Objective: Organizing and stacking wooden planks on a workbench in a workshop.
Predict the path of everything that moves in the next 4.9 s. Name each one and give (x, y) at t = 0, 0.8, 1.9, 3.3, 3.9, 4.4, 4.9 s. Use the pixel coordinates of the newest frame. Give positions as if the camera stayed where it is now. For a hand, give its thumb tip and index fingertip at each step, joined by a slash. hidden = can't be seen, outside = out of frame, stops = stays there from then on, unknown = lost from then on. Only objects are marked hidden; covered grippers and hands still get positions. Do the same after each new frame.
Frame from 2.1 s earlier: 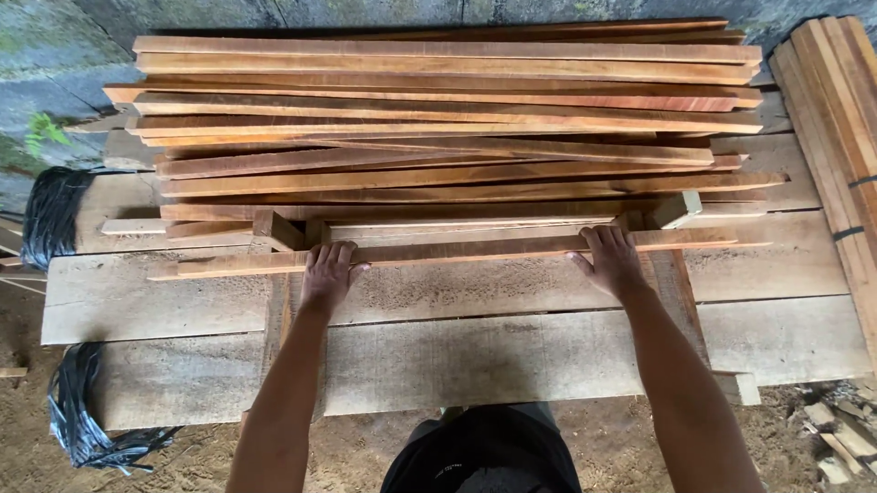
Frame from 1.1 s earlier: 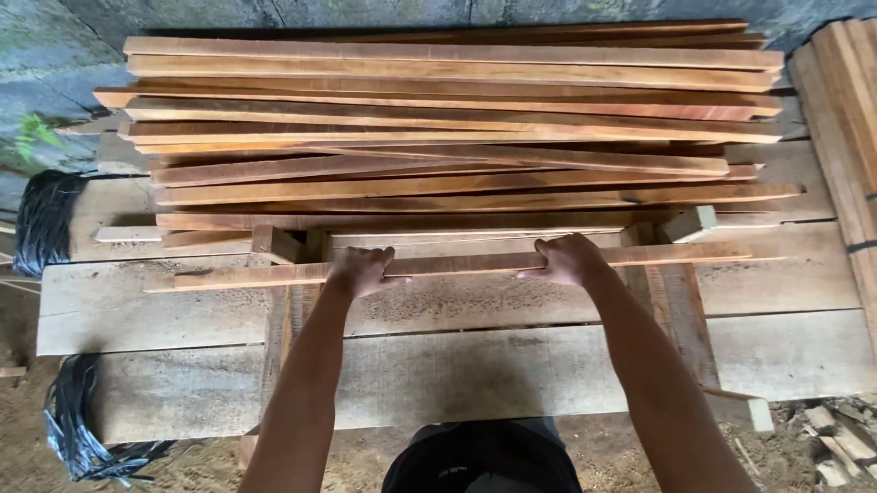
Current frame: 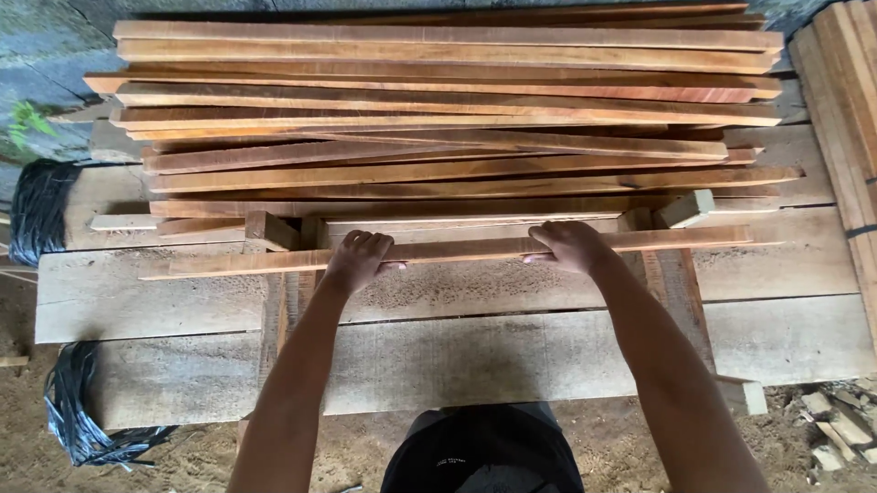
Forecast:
tan wooden slat with dark side: (449, 103) (449, 103) (449, 103) (435, 92) (443, 98) (448, 124) (450, 159)
left hand: (398, 263)/(386, 243) (398, 231)/(381, 250) (386, 236)/(381, 249) (332, 113)/(323, 85) (339, 112)/(324, 81) (326, 138)/(316, 107) (320, 157)/(308, 146)
right hand: (535, 257)/(534, 234) (523, 221)/(540, 241) (530, 226)/(543, 237) (559, 122)/(568, 89) (560, 126)/(570, 98) (576, 146)/(577, 120) (584, 164)/(587, 151)

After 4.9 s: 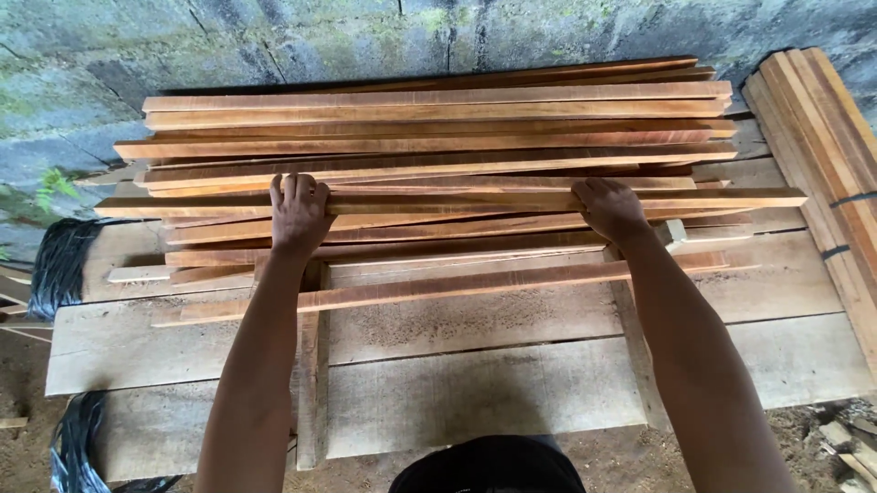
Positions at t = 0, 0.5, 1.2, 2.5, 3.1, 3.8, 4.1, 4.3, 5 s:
tan wooden slat with dark side: (452, 203) (453, 224) (459, 265) (466, 318) (464, 315) (464, 301) stops
left hand: (330, 204)/(320, 194) (357, 240)/(329, 211) (366, 281)/(340, 255) (386, 336)/(370, 321) (390, 329)/(375, 310) (385, 322)/(380, 309) (394, 321)/(377, 275) (395, 320)/(376, 283) (400, 292)/(379, 284)
right hand: (577, 202)/(579, 191) (577, 231)/(590, 205) (572, 270)/(585, 243) (561, 317)/(569, 303) (544, 317)/(551, 298) (537, 306)/(549, 288) (541, 305)/(546, 262) (537, 305)/(546, 265) (529, 285)/(551, 268)

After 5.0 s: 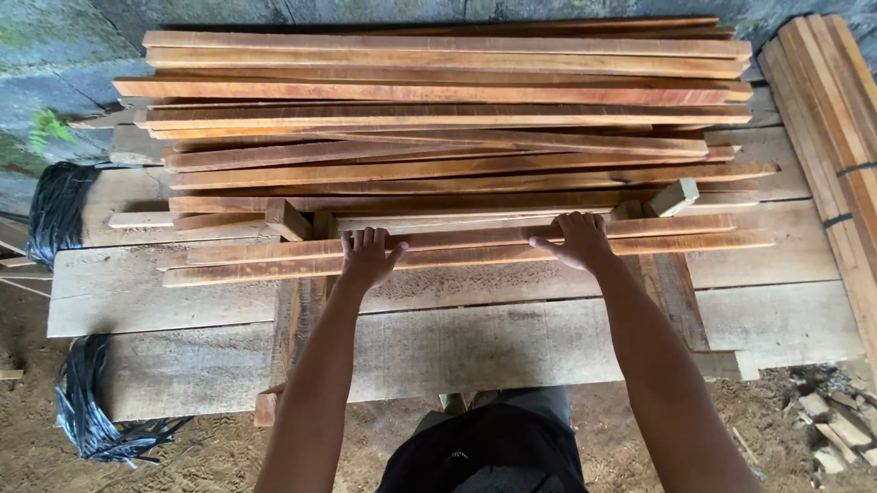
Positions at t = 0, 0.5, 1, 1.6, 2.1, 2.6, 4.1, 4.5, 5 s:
orange slat with pinkish-red end: (426, 92) (426, 92) (426, 92) (426, 92) (426, 92) (415, 98) (439, 165) stops
left hand: (405, 247)/(385, 240) (402, 238)/(385, 245) (396, 234)/(383, 243) (377, 201)/(369, 201) (347, 115)/(342, 98) (362, 106)/(351, 88) (354, 127)/(343, 106) (361, 100)/(355, 71) (371, 94)/(360, 70)
right hand: (533, 244)/(555, 230) (535, 225)/(558, 232) (538, 217)/(554, 230) (552, 175)/(555, 173) (558, 108)/(564, 72) (549, 106)/(563, 89) (555, 119)/(561, 97) (559, 97)/(566, 69) (560, 98)/(570, 70)

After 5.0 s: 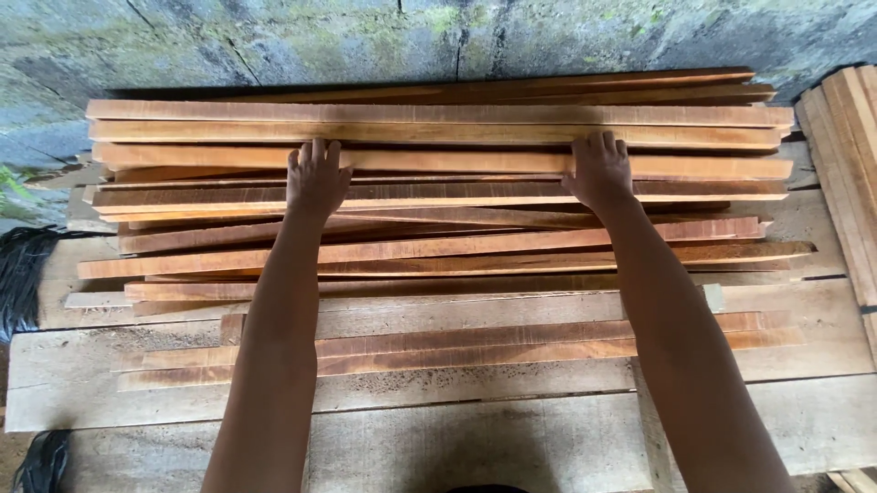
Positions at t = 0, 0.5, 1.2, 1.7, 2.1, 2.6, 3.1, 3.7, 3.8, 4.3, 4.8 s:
golden-orange wooden slat: (444, 162) (454, 189) (451, 260) (458, 323) (450, 352) (464, 370) (465, 367) (469, 368) (469, 382) (473, 402) (478, 406)
left hand: (348, 172)/(335, 146) (337, 194)/(326, 188) (311, 266)/(305, 260) (345, 345)/(314, 324) (327, 379)/(308, 357) (349, 395)/(340, 372) (351, 393)/(344, 365) (337, 377)/(339, 348) (331, 391)/(335, 360) (361, 424)/(347, 406) (359, 395)/(353, 377)
right hand: (567, 177)/(579, 149) (584, 191)/(591, 182) (592, 271)/(605, 251) (591, 330)/(611, 311) (583, 370)/(604, 346) (577, 381)/(591, 359) (578, 374)/(590, 354) (592, 369)/(582, 335) (594, 378)/(580, 344) (582, 418)/(586, 386) (567, 380)/(581, 361)

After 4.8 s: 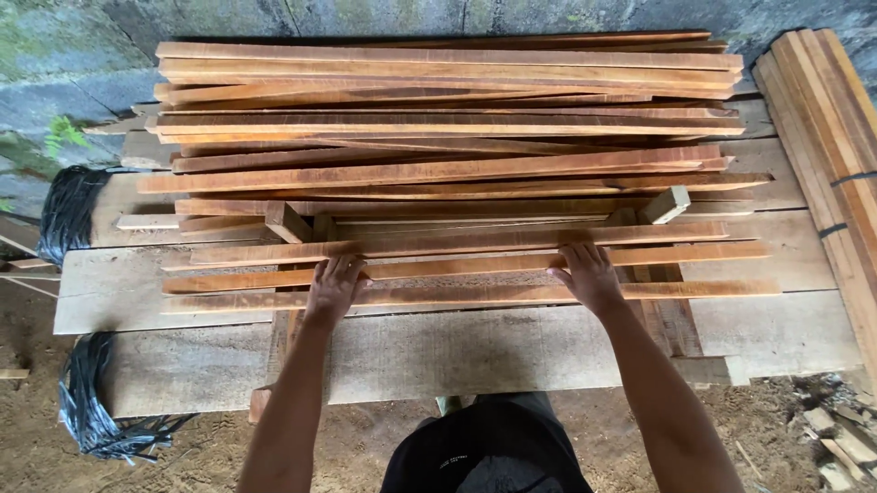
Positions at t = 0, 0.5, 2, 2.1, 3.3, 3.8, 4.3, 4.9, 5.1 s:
left hand: (369, 281)/(364, 263) (366, 273)/(353, 265) (375, 274)/(360, 233) (375, 272)/(361, 228) (407, 250)/(395, 234) (397, 232)/(388, 245) (417, 223)/(408, 235) (428, 229)/(417, 242) (429, 225)/(415, 240)
right hand: (549, 270)/(560, 251) (549, 262)/(567, 266) (539, 260)/(552, 225) (542, 258)/(555, 220) (536, 258)/(545, 229) (535, 242)/(546, 238) (530, 237)/(547, 239) (524, 218)/(546, 238) (521, 216)/(546, 241)

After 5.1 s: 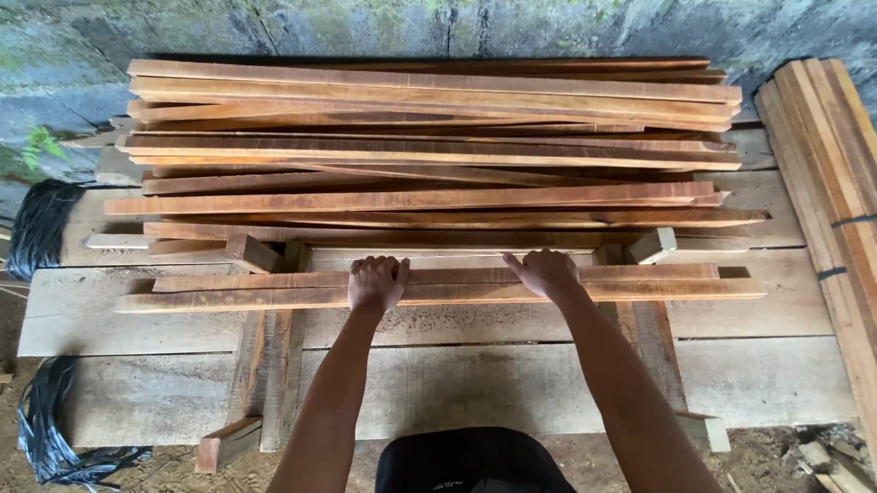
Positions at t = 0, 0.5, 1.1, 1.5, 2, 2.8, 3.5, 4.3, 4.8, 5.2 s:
brown slat with pale yellow edge: (433, 151) (433, 151) (433, 151) (433, 151) (433, 151) (433, 151) (434, 148) (449, 187) (454, 229) (439, 264)
left hand: (407, 264)/(393, 278) (405, 264)/(392, 276) (403, 263)/(391, 274) (404, 263)/(392, 275) (407, 262)/(395, 275) (374, 221)/(364, 222) (360, 158)/(353, 132) (344, 199)/(342, 164) (340, 238)/(337, 218) (349, 273)/(326, 255)
right hand: (504, 259)/(531, 284) (504, 255)/(529, 279) (504, 257)/(525, 274) (507, 258)/(524, 274) (509, 258)/(524, 270) (516, 208)/(523, 207) (524, 162)/(530, 136) (552, 180)/(553, 169) (540, 240)/(556, 216) (540, 279)/(557, 262)

